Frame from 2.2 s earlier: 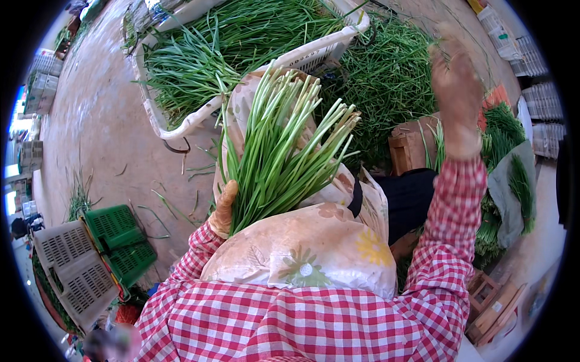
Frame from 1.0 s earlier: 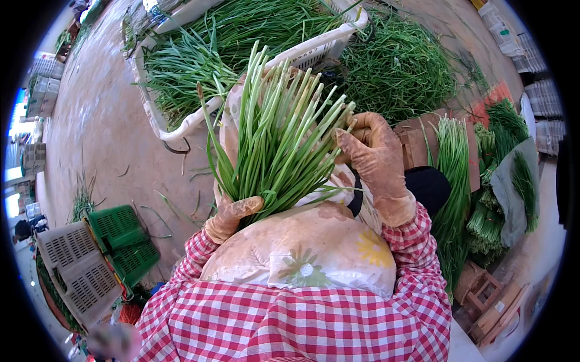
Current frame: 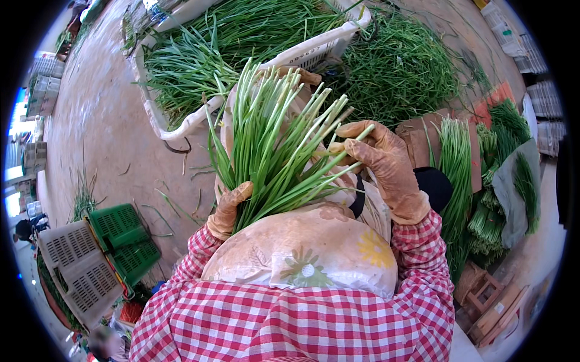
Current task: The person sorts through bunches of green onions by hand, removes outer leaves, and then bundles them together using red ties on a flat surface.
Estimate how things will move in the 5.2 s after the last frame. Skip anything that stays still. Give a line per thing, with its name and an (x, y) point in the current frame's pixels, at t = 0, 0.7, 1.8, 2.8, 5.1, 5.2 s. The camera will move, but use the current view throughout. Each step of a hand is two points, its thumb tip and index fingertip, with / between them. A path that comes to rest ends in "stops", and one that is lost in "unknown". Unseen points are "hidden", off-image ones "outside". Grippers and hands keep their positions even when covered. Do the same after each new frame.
bunch of green onions: (270, 154) (280, 150) (273, 153) (266, 153) (299, 151) (300, 154)
left hand: (254, 193)/(251, 165) (264, 195)/(249, 146) (246, 182)/(254, 168) (234, 163)/(254, 149) (233, 122)/(287, 120) (235, 122)/(288, 120)
right hand: (349, 139)/(344, 139) (351, 162)/(353, 143) (476, 68)/(473, 54) (304, 192)/(306, 187) (315, 221)/(313, 226) (332, 249)/(328, 254)

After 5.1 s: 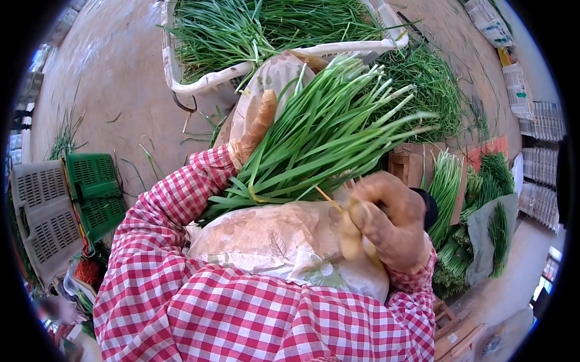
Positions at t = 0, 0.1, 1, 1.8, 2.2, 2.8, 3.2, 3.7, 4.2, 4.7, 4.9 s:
bunch of green onions: (317, 138) (317, 141) (321, 133) (336, 155) (334, 148) (311, 119) (310, 112) (287, 111) (380, 126) (348, 152) (353, 151)
left hand: (264, 90)/(312, 106) (263, 91)/(312, 106) (248, 102)/(289, 102) (268, 116)/(302, 109) (262, 125)/(289, 111) (256, 119)/(276, 93) (267, 120)/(269, 77) (265, 130)/(253, 76) (323, 174)/(335, 122) (304, 121)/(307, 85) (290, 150)/(295, 85)
right hand: (356, 197)/(342, 204) (380, 222)/(360, 232) (459, 58)/(460, 51) (335, 105)/(333, 70) (391, 52)/(388, 51) (328, 127)/(349, 110) (399, 78)/(390, 80) (362, 86)/(354, 79) (385, 93)/(340, 77) (354, 103)/(312, 91) (363, 91)/(325, 83)

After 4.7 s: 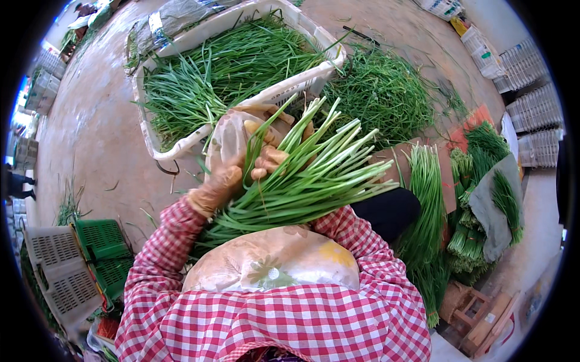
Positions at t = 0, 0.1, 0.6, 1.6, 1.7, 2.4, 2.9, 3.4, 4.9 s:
bunch of green onions: (304, 181) (306, 180) (260, 171) (280, 178) (280, 179) (288, 177) (280, 177) (273, 177) (269, 183)
left hand: (252, 167)/(256, 133) (246, 194)/(244, 136) (236, 218)/(241, 167) (256, 225)/(266, 200) (256, 225)/(265, 202) (254, 222)/(267, 203) (246, 222)/(258, 202) (241, 223)/(249, 199) (232, 215)/(235, 199)
right hand: (299, 136)/(260, 137) (303, 124)/(268, 127) (374, 107)/(361, 109) (297, 141)/(297, 123) (289, 145)/(284, 129) (359, 79)/(348, 85) (339, 108)/(336, 126) (338, 148)/(341, 144) (311, 102)/(312, 106)

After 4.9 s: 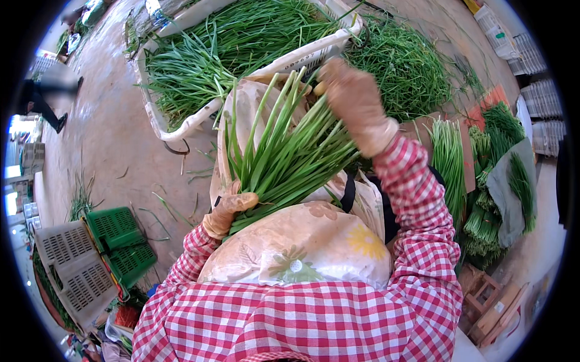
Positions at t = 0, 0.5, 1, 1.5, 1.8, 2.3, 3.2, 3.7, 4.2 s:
bunch of green onions: (285, 158) (258, 141) (276, 128) (276, 124) (272, 130) (286, 143) (294, 143) (259, 134) (373, 66)
withered yellow leaf: hidden hidden hidden (258, 170) (367, 239) hidden hidden hidden hidden
left hand: (246, 195)/(249, 176) (233, 171)/(245, 159) (250, 136)/(264, 122) (228, 118)/(261, 102) (225, 134)/(262, 118) (243, 165)/(237, 121) (229, 168)/(255, 154) (203, 153)/(245, 133) (355, 165)/(360, 100)
right hand: (329, 71)/(331, 75) (342, 129)/(339, 122) (323, 144)/(318, 141) (272, 180)/(282, 179) (389, 265)/(382, 250) (328, 69)/(326, 54) (421, 65)/(404, 64) (337, 167)/(333, 151) (355, 83)/(337, 66)

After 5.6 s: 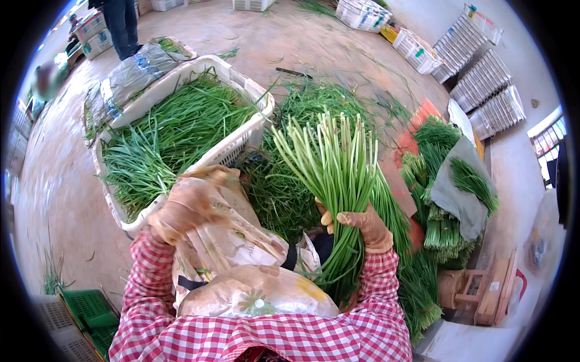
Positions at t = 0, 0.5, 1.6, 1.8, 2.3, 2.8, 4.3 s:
bunch of green onions: (346, 195) (292, 199) (287, 222) (279, 215) (195, 106) (191, 97) (272, 164)
left hand: (211, 197)/(213, 177) (248, 188)/(266, 151) (279, 168)/(282, 152) (266, 156)/(272, 151) (192, 31)/(214, 28) outside (294, 259)/(293, 257)
right hand: (340, 218)/(333, 195) (302, 242)/(283, 216) (258, 185)/(242, 164) (289, 113)/(278, 104) (370, 84)/(351, 78) (314, 232)/(318, 219) (288, 204)/(279, 187)

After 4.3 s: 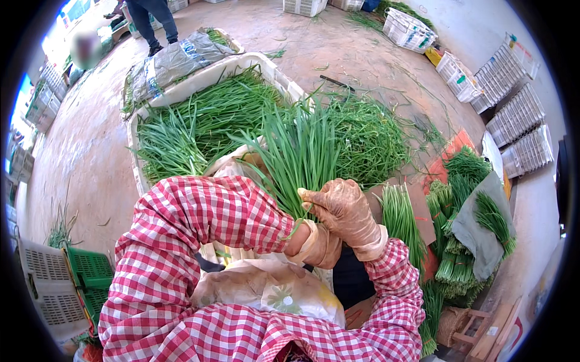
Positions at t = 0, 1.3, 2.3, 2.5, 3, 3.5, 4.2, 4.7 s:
bunch of green onions: (299, 167) (456, 153) (402, 234) (400, 230) (412, 229) (398, 235) (392, 224) (392, 224)
red tie: hidden (417, 212) (417, 212) (417, 212) (417, 212) (404, 219) (407, 209) (409, 208)
left hand: (306, 263)/(305, 261) (368, 27)/(381, 25) (373, 219)/(372, 223) (369, 216)/(370, 219) (417, 199)/(420, 202) (404, 218)/(401, 213) (379, 219)/(376, 222) (351, 247)/(363, 249)
right hand: (310, 208)/(303, 190) (464, 168)/(470, 154) (376, 222)/(406, 214) (374, 220)/(406, 209) (378, 215)/(401, 206) (411, 217)/(412, 225) (416, 200)/(408, 200) (414, 199)/(407, 200)

